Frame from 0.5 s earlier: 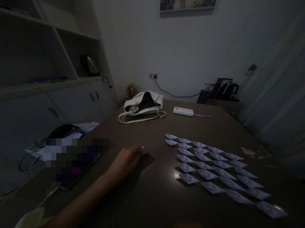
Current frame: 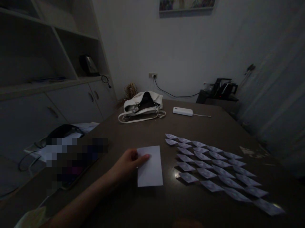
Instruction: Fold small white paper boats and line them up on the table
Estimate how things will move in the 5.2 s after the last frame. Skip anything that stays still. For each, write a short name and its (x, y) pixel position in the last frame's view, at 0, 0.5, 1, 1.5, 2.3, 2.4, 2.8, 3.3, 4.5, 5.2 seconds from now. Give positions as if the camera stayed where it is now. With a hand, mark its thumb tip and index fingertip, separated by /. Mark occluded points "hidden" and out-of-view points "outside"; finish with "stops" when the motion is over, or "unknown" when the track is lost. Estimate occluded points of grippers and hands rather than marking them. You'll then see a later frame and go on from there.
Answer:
small white paper sheet: (150, 167) (156, 182) (156, 181) (157, 185) (161, 186) (162, 188) stops
left hand: (150, 155)/(145, 162) (158, 171)/(157, 171) (151, 171)/(157, 168) (149, 173)/(159, 175) (150, 180)/(160, 182) (154, 189)/(159, 185) (154, 200)/(162, 190) (153, 194)/(160, 190) (150, 191)/(162, 193) (150, 190)/(161, 193)

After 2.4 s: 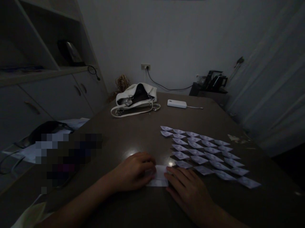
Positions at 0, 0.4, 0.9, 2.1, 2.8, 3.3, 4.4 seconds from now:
left hand: (152, 178)/(156, 174) (152, 187)/(160, 178) (151, 182)/(158, 178) (148, 180)/(159, 180) stops

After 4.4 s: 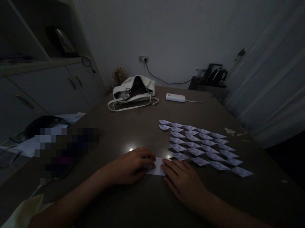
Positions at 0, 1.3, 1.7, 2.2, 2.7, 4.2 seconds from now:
small white paper sheet: (158, 167) (159, 169) (157, 168) (156, 167) (156, 167) (153, 191)
left hand: (146, 170)/(157, 171) (157, 170)/(163, 160) (154, 165)/(158, 161) (149, 159)/(145, 163) (148, 160)/(143, 163) (156, 182)/(159, 178)
right hand: (166, 176)/(160, 168) (166, 177)/(160, 167) (166, 176)/(161, 168) (166, 176)/(161, 168) (166, 176)/(161, 168) (163, 184)/(167, 188)

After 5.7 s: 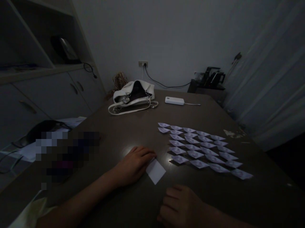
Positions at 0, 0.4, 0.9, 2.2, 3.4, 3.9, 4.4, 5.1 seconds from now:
small white paper sheet: (155, 170) (157, 172) (155, 177) (159, 186) (163, 179) (164, 179) stops
left hand: (148, 163)/(159, 158) (150, 170)/(158, 162) (152, 170)/(152, 167) (160, 185)/(161, 176) (163, 177)/(162, 169) (163, 178)/(163, 171) (165, 175)/(162, 171) (165, 176)/(158, 178)
right hand: (159, 213)/(166, 216) (159, 202)/(157, 200) (160, 199)/(153, 189) (163, 184)/(167, 186) (165, 173)/(165, 176) (165, 173)/(166, 177) stops

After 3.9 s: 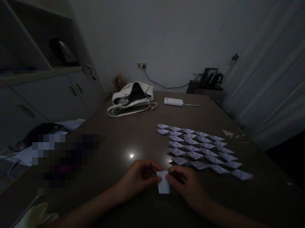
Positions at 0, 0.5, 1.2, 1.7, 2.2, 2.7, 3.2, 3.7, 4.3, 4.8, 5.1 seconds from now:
small white paper sheet: (163, 182) (164, 182) (164, 183) (163, 186) (163, 187) (161, 186) (160, 181) (162, 182) (160, 178) (162, 172) (161, 184)
left hand: (163, 181)/(162, 173) (164, 177)/(161, 173) (165, 178)/(158, 180) (164, 179)/(156, 182) (163, 179)/(156, 180) (161, 178)/(155, 179) (160, 173)/(154, 175) (161, 173)/(154, 175) (160, 169)/(153, 172) (161, 170)/(153, 171) (160, 172)/(157, 175)
right hand: (165, 175)/(166, 179) (166, 174)/(167, 179) (166, 175)/(167, 179) (167, 174)/(167, 178) (167, 173)/(168, 180) (165, 177)/(170, 189) (165, 176)/(168, 191) (165, 177)/(167, 192) (165, 178)/(168, 192) (168, 170)/(171, 182) (167, 182)/(172, 191)

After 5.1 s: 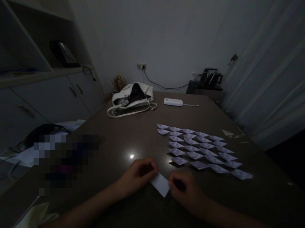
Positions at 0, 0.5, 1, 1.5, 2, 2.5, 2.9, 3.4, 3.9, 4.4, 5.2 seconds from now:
small white paper sheet: (161, 184) (164, 192) (159, 177) (155, 170) (161, 183) (161, 187) (161, 184) (161, 180) (164, 174) (156, 183) (154, 178)
left hand: (160, 172)/(157, 175) (163, 182)/(162, 187) (157, 168)/(155, 174) (152, 159)/(149, 164) (157, 179)/(162, 179) (154, 183)/(157, 184) (149, 175)/(151, 176) (152, 171)/(156, 172) (156, 174)/(158, 173) (155, 174)/(159, 176) (155, 175)/(159, 163)
right hand: (167, 182)/(172, 191) (165, 183)/(166, 185) (167, 176)/(168, 180) (170, 172)/(170, 176) (166, 182)/(166, 187) (167, 189)/(169, 197) (170, 187)/(172, 196) (171, 180)/(174, 187) (173, 169)/(174, 175) (165, 181)/(165, 184) (166, 191)/(155, 183)

